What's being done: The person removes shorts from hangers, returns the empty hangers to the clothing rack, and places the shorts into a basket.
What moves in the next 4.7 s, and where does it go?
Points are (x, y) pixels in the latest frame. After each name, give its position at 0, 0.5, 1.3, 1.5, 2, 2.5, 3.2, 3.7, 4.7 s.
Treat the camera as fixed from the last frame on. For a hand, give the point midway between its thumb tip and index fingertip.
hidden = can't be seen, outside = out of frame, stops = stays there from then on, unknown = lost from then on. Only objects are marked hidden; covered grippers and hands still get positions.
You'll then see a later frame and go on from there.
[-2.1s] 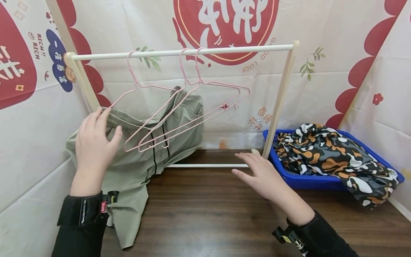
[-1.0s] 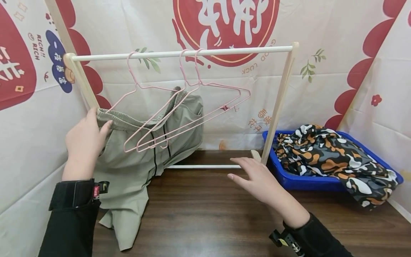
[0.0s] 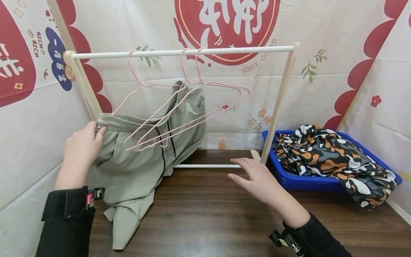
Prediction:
olive green drawstring shorts: (145, 158) (147, 159) (144, 156) (143, 156) (143, 159) (147, 167) (155, 169) (158, 170) (162, 174)
pink wire hanger: (144, 104) (145, 104) (135, 99) (132, 99) (133, 103) (140, 115) (148, 125) (152, 131) (166, 141)
left hand: (108, 129) (110, 136) (101, 135) (98, 137) (97, 146) (102, 155) (114, 159) (120, 161) (137, 167)

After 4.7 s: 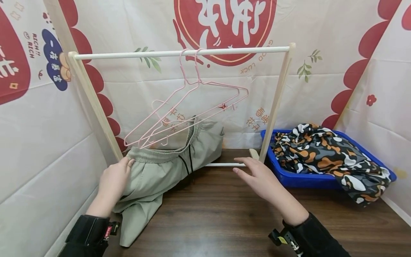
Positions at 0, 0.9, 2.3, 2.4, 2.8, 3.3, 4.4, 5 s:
olive green drawstring shorts: (162, 171) (174, 177) (190, 185) (189, 185) (195, 187) (198, 188) (203, 188) (207, 190)
pink wire hanger: (166, 139) (184, 148) (204, 157) (204, 157) (209, 160) (213, 159) (215, 150) (225, 152)
left hand: (137, 164) (151, 170) (167, 175) (168, 175) (171, 176) (172, 172) (166, 161) (173, 159)
right hand: (240, 163) (243, 158) (250, 155) (250, 155) (250, 156) (251, 155) (253, 146) (246, 141)

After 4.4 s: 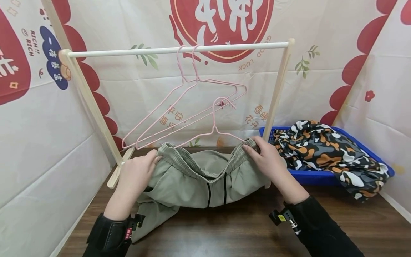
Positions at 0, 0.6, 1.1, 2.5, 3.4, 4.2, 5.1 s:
olive green drawstring shorts: (202, 187) (206, 189) (213, 192) (219, 194) (222, 188) (223, 189) (226, 191)
pink wire hanger: (213, 148) (223, 150) (233, 154) (235, 159) (244, 155) (248, 155) (245, 157)
left hand: (164, 160) (171, 158) (180, 159) (196, 155) (185, 153) (180, 154) (187, 156)
right hand: (251, 144) (244, 139) (241, 137) (241, 142) (255, 140) (264, 138) (260, 140)

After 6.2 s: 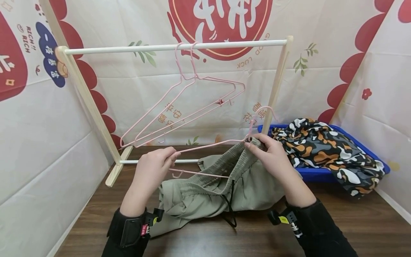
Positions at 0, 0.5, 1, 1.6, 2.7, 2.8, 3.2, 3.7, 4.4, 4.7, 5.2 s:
pink wire hanger: (241, 156) (236, 154) (230, 151) (227, 150) (223, 149) (222, 149) (217, 146) (211, 144) (202, 142) (200, 142) (197, 138)
left hand: (184, 158) (176, 157) (170, 156) (166, 155) (162, 154) (161, 154) (156, 152) (151, 149) (141, 149) (138, 151) (133, 151)
right hand: (253, 140) (255, 141) (258, 142) (261, 144) (266, 146) (267, 147) (267, 147) (267, 148) (269, 147) stops

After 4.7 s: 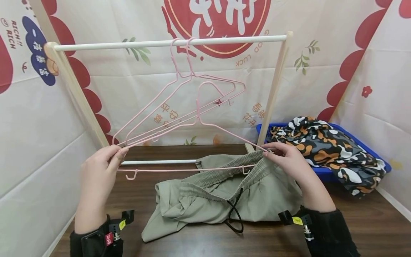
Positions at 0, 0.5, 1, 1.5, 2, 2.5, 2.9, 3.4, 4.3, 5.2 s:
pink wire hanger: (197, 143) (194, 139) (195, 136) (195, 133) (193, 127) (190, 122) (193, 118) (198, 106) (203, 95) (203, 99)
left hand: (132, 153) (126, 154) (132, 155) (130, 152) (129, 151) (130, 149) (137, 148) (143, 137) (151, 125) (157, 121)
right hand: (269, 149) (270, 149) (272, 142) (273, 139) (272, 139) (268, 142) (264, 143) (260, 146) stops

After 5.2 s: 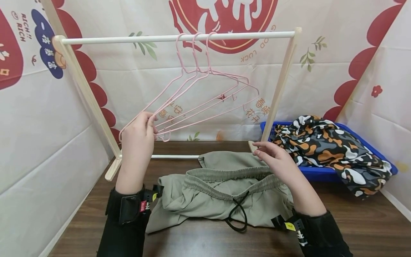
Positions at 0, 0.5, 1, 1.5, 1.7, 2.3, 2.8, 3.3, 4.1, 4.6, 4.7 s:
left hand: (162, 117) (162, 117) (161, 118) (158, 120) (157, 118) (182, 128) (197, 146) (196, 151) (195, 149) (191, 149) (191, 149)
right hand: (261, 146) (261, 146) (258, 147) (251, 152) (249, 153) (248, 160) (253, 165) (254, 173) (247, 197) (242, 194) (241, 193)

